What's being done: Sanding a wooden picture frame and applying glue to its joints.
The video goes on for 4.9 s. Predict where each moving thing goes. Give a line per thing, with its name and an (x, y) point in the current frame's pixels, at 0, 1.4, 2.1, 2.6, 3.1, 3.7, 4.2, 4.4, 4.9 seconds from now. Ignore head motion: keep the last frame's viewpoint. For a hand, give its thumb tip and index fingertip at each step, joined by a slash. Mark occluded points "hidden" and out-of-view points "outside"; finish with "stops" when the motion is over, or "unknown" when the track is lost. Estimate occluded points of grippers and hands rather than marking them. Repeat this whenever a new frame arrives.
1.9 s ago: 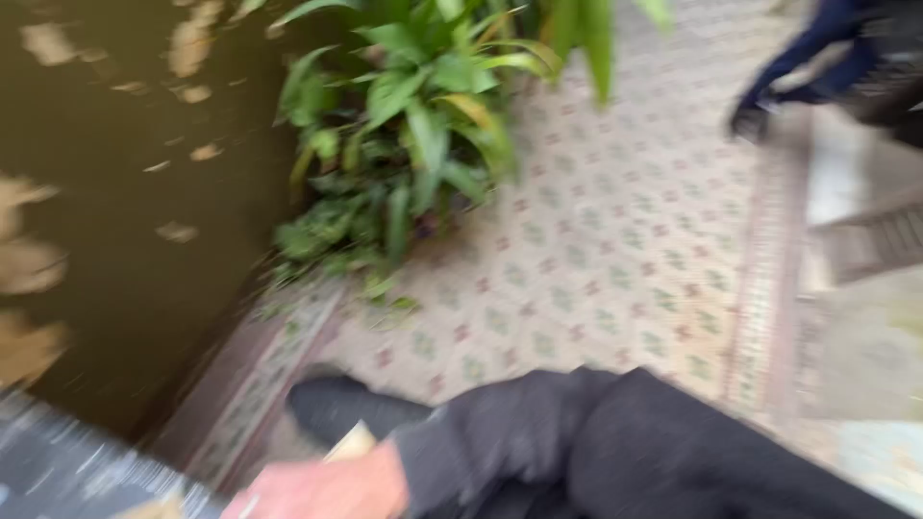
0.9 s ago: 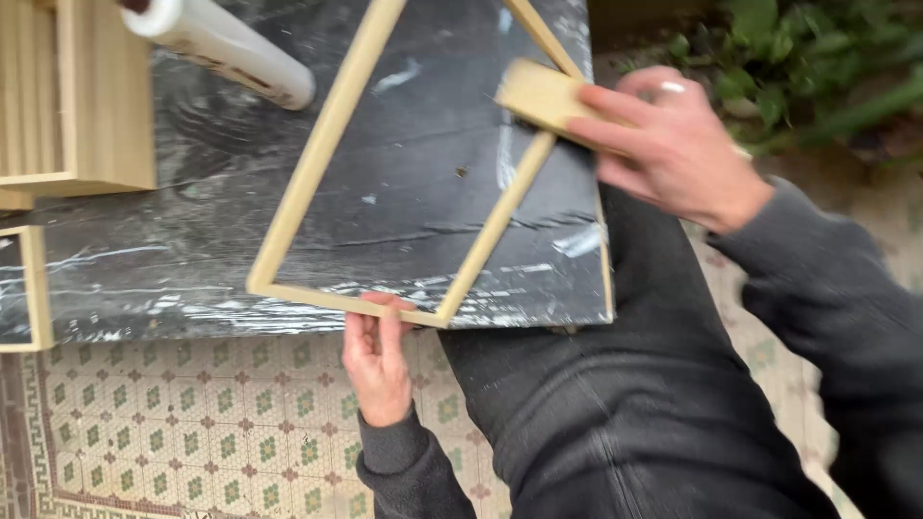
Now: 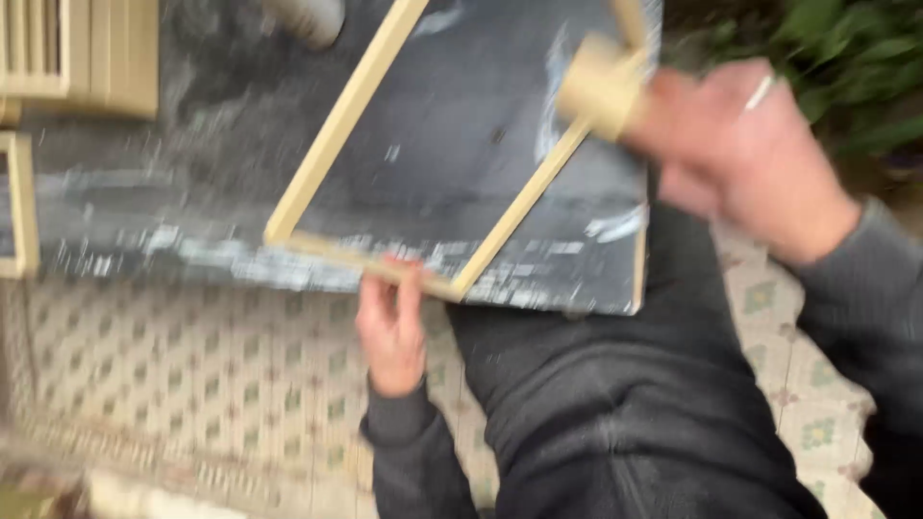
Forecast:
rectangular wooden picture frame: (464, 108) (456, 157) (458, 171) (460, 158) (457, 151) (450, 121) (464, 104) (469, 106) (461, 115)
wooden sanding block: (656, 115) (548, 208) (512, 262) (539, 269) (515, 279) (518, 275) (589, 140) (759, 160) (769, 214)
left hand: (406, 279)/(404, 265) (425, 266)/(413, 250) (433, 267)/(418, 254) (433, 266)/(417, 253) (431, 267)/(413, 254) (428, 258)/(411, 247) (428, 262)/(420, 250) (420, 267)/(420, 251) (393, 273)/(398, 260)
right hand: (633, 207)/(580, 148) (557, 275)/(512, 239) (526, 305)/(497, 267) (538, 302)/(507, 267) (529, 309)/(499, 270) (531, 302)/(493, 258) (596, 204)/(570, 146) (752, 195)/(758, 116) (801, 198)/(770, 165)

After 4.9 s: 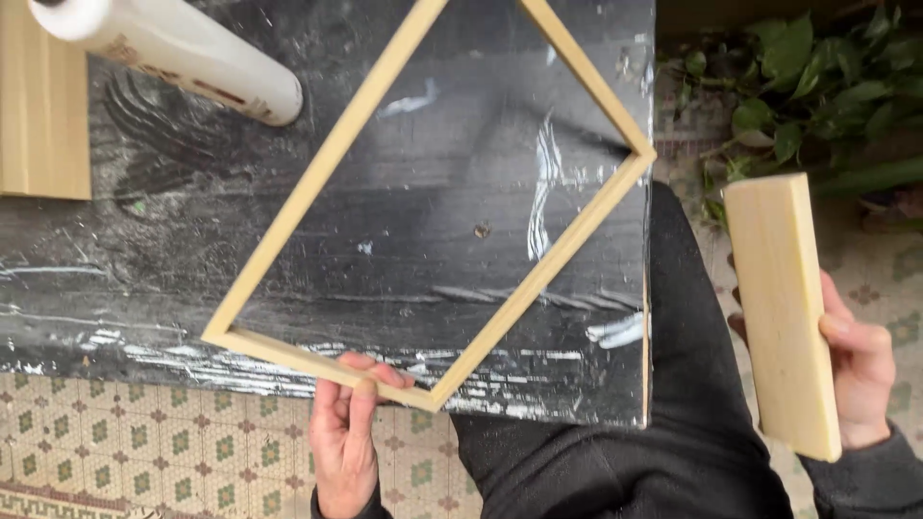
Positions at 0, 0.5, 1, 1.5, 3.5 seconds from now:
rectangular wooden picture frame: (437, 195) (419, 211) (499, 263) (525, 272) (470, 311)
wooden sanding block: (783, 314) (785, 336) (799, 389) (779, 414) (699, 366)
left hand: (364, 383)/(371, 361) (322, 375)/(334, 356) (307, 295)/(343, 280) (486, 386)/(473, 344) (607, 423)/(609, 420)
right hand: (824, 312)/(784, 251) (833, 320)/(783, 264) (849, 391)/(802, 321) (826, 418)/(776, 336) (727, 345)/(689, 311)

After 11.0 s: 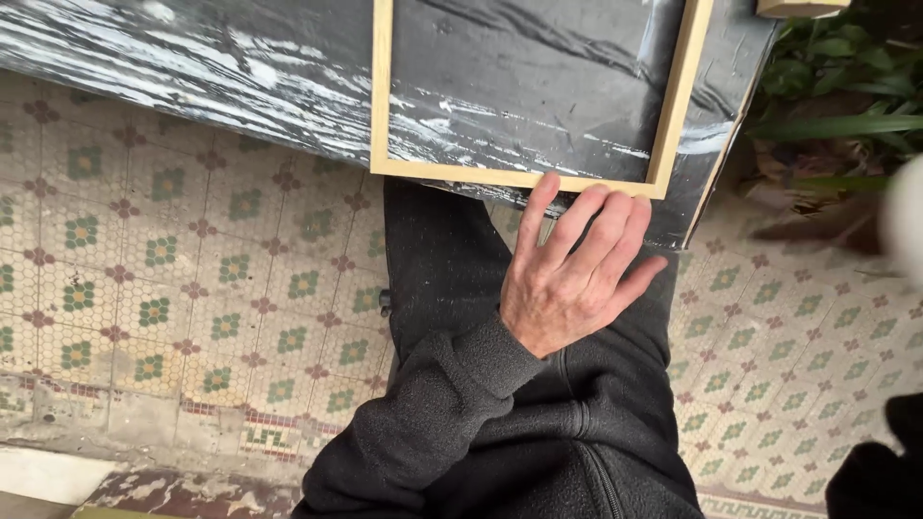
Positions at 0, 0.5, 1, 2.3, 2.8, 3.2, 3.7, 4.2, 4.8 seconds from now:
wooden sanding block: (805, 6) (805, 6) (805, 6) (805, 6) (788, 88) (775, 147) (762, 213) (688, 216) (701, 222)
left hand: (657, 263)/(640, 206) (678, 234)/(676, 192) (664, 245)/(680, 210) (609, 228)/(635, 205) (599, 221)/(639, 186) (541, 304)/(523, 282) (607, 225)/(614, 193) (609, 226)/(611, 204) (608, 227)/(607, 210)

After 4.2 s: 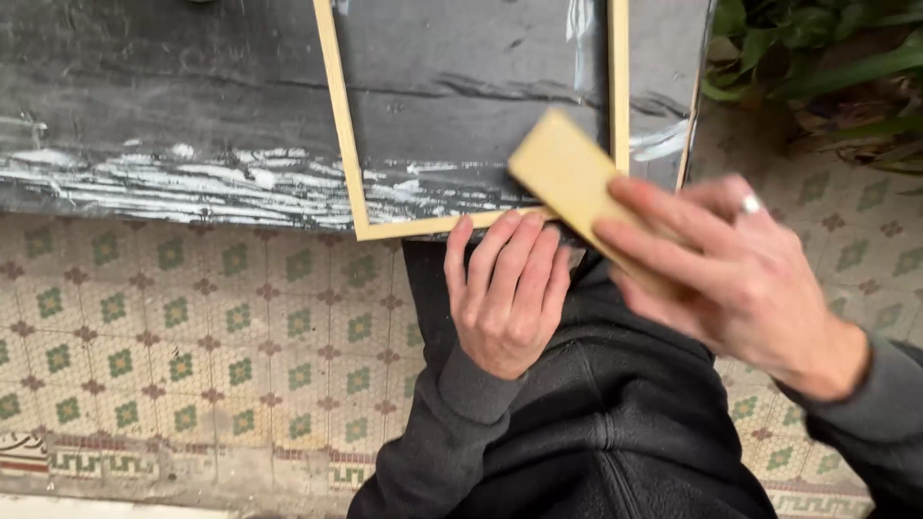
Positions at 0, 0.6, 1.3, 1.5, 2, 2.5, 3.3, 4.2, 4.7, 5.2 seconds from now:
wooden sanding block: (627, 223) (640, 227) (700, 178) (670, 221) (633, 214) (690, 180) (680, 230) (662, 240) (636, 181) (705, 191)
right hand: (642, 265)/(637, 208) (648, 265)/(646, 206) (661, 253)/(661, 189) (656, 264)/(658, 204) (645, 258)/(646, 202) (661, 247)/(660, 185) (674, 276)/(666, 214) (651, 281)/(650, 219) (638, 252)/(637, 191) (682, 262)/(675, 202)

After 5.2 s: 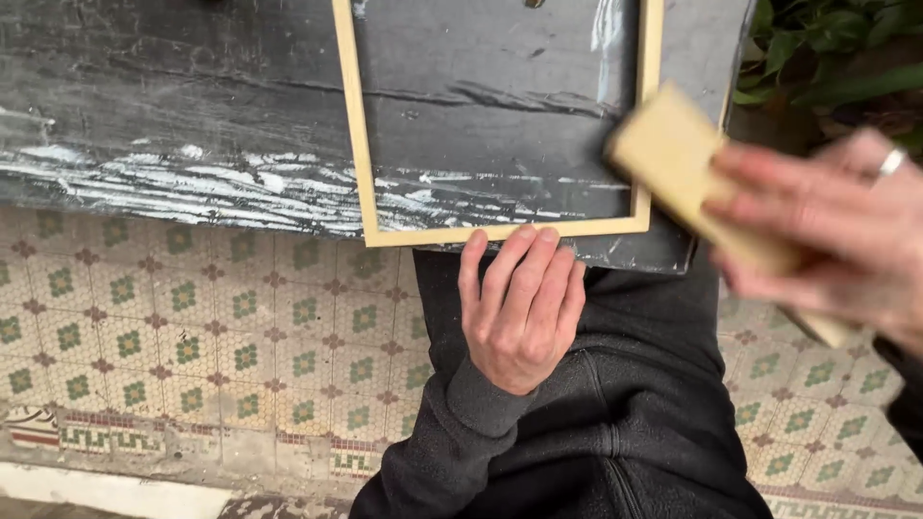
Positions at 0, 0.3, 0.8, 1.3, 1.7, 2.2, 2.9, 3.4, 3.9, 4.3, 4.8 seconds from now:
wooden sanding block: (733, 213) (722, 220) (653, 253) (696, 181) (642, 236) (707, 190) (660, 185) (723, 235) (650, 246) (685, 263) (671, 208)
right hand: (703, 280)/(697, 219) (688, 279)/(684, 217) (666, 289)/(662, 227) (670, 262)/(672, 195) (659, 273)/(657, 216) (670, 265)/(670, 198) (655, 273)/(656, 198) (703, 293)/(695, 231) (662, 306)/(650, 250) (688, 287)/(679, 248) (663, 276)/(655, 224)

